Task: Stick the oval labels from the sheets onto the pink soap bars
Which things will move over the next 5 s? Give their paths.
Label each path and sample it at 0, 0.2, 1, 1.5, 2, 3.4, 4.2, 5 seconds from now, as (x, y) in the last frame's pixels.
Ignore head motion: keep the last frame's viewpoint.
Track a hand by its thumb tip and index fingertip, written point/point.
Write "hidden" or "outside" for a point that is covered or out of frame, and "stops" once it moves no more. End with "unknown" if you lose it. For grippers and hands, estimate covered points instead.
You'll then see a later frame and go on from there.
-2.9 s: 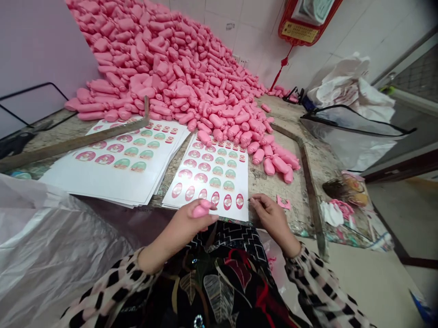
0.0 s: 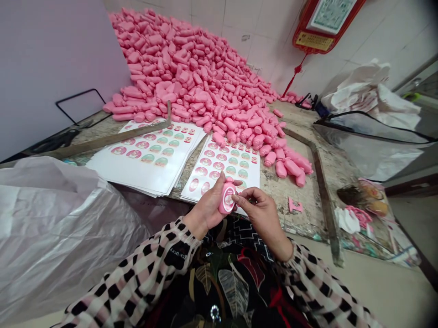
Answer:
pink soap bar: (227, 199) (228, 199) (242, 208) (268, 236) hidden hidden hidden hidden
pink soap bar: hidden hidden hidden hidden hidden (229, 203) (236, 223) hidden
pink oval label: (229, 199) (229, 199) (241, 209) (270, 238) hidden hidden hidden hidden
left hand: (222, 173)/(239, 182) (223, 173)/(240, 184) (241, 190)/(248, 195) (263, 255)/(271, 218) (264, 244)/(269, 230) (239, 207)/(238, 201) (233, 226)/(246, 208) (234, 224)/(246, 208)
right hand: (237, 197)/(240, 200) (237, 197)/(239, 200) (243, 198)/(242, 199) (274, 228)/(271, 227) (299, 275)/(295, 264) (258, 199)/(253, 198) (250, 196)/(249, 198) (250, 199)/(250, 202)

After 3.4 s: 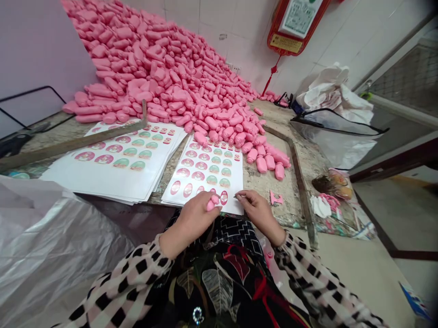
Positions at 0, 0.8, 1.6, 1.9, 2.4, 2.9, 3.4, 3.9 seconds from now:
pink soap bar: (212, 203) (220, 222) hidden hidden hidden hidden (202, 213) (203, 214)
pink oval label: (224, 198) (224, 198) (224, 198) (224, 198) (224, 198) (225, 194) (225, 194) (204, 214)
left hand: (221, 206)/(222, 200) (218, 226)/(230, 206) (219, 224)/(230, 206) (219, 224)/(230, 206) (218, 225)/(231, 204) (217, 225)/(231, 205) (203, 190)/(215, 196) (196, 189)/(216, 195)
right hand: (240, 196)/(236, 196) (234, 194)/(233, 196) (234, 197)/(234, 200) (233, 192)/(233, 194) (232, 195)/(234, 199) (229, 192)/(234, 196) (231, 193)/(236, 196) (210, 211)/(216, 213)

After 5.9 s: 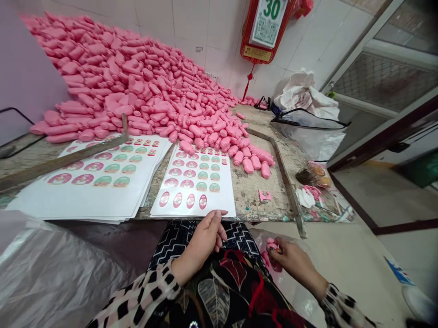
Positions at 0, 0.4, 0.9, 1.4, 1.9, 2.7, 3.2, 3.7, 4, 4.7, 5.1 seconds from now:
pink soap bar: (248, 166) (248, 166) (246, 168) (188, 218) (204, 227) stops
left hand: (221, 213)/(227, 214) (223, 217)/(229, 221) (213, 216)/(219, 219) (199, 209)/(197, 204) (201, 233)/(210, 213) (203, 231)/(210, 212) (202, 231)/(210, 211) (202, 231)/(210, 211) (202, 230)/(210, 211) (203, 229)/(211, 210) (203, 230)/(211, 206)
right hand: (272, 249)/(272, 249) (259, 191)/(258, 193) (244, 169)/(250, 168) (217, 207)/(214, 205) (212, 197)/(213, 198) (213, 198)/(213, 198) (210, 202)/(211, 202) (212, 198)/(213, 199) (211, 201)/(213, 202) (211, 196)/(212, 198) (208, 198)/(211, 200)

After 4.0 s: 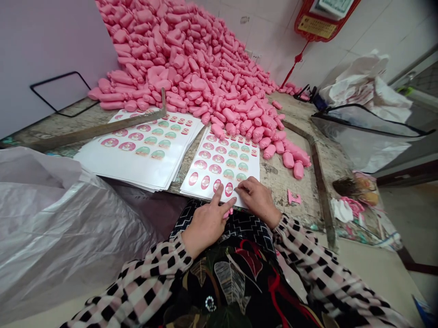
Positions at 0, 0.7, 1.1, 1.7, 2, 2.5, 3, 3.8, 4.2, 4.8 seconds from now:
pink soap bar: (228, 213) (228, 212) (228, 212) (226, 214) (210, 205) (212, 206) (213, 206) (222, 194) (240, 185) (264, 194)
pink oval label: (229, 190) (229, 190) (229, 190) (234, 182) (234, 180) (214, 206) (215, 206) (222, 196) (235, 190) (253, 200)
left hand: (226, 215)/(236, 199) (227, 215)/(237, 198) (226, 215)/(238, 194) (226, 216)/(237, 197) (212, 184)/(224, 187) (205, 180)/(222, 188) (209, 182)/(226, 192) (221, 171)/(235, 179) (240, 170)/(245, 176) (268, 211)/(259, 184)
right hand: (238, 189)/(239, 191) (238, 184)/(238, 186) (235, 186)/(238, 189) (240, 178)/(244, 182) (241, 180)/(243, 183) (222, 201)/(226, 203) (222, 203)/(225, 203) (233, 193)/(239, 194) (240, 174)/(238, 178) (260, 187)/(253, 189)

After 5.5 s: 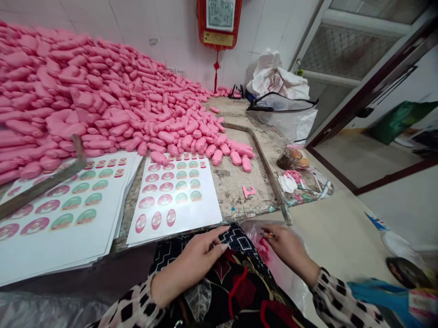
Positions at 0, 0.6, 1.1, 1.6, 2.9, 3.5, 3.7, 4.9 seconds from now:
pink soap bar: (246, 163) (244, 164) (167, 243) (168, 247) (177, 245) (177, 246) hidden hidden
left hand: (226, 245)/(231, 228) (198, 247)/(203, 230) (167, 224)/(178, 218) (170, 248)/(172, 225) (173, 250)/(182, 224) stops
right hand: (267, 235)/(260, 229) (241, 162)/(247, 159) (166, 236)/(164, 224) (179, 211)/(180, 211) (180, 215)/(181, 216) (179, 221)/(179, 223) (178, 222)/(179, 224) (178, 215)/(181, 216)

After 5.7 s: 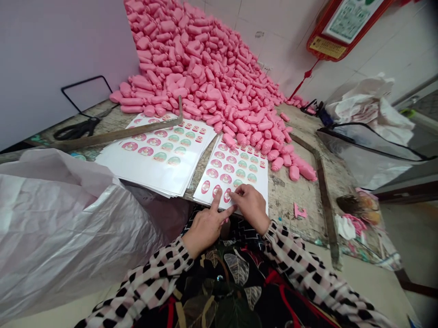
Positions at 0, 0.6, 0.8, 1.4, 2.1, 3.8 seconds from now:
pink soap bar: hidden (225, 225) (214, 221) (221, 205) (220, 205) hidden
pink oval label: (228, 195) (237, 189) (237, 189) (223, 204) (221, 205) hidden
left hand: (221, 220)/(236, 203) (222, 225)/(235, 209) (222, 219)/(224, 210) (222, 182)/(228, 191) (222, 183)/(227, 190) (259, 226)/(255, 218)
right hand: (232, 193)/(237, 198) (241, 190)/(243, 194) (244, 190)/(245, 193) (232, 203)/(234, 206) (231, 205)/(235, 203) (304, 264)/(297, 254)

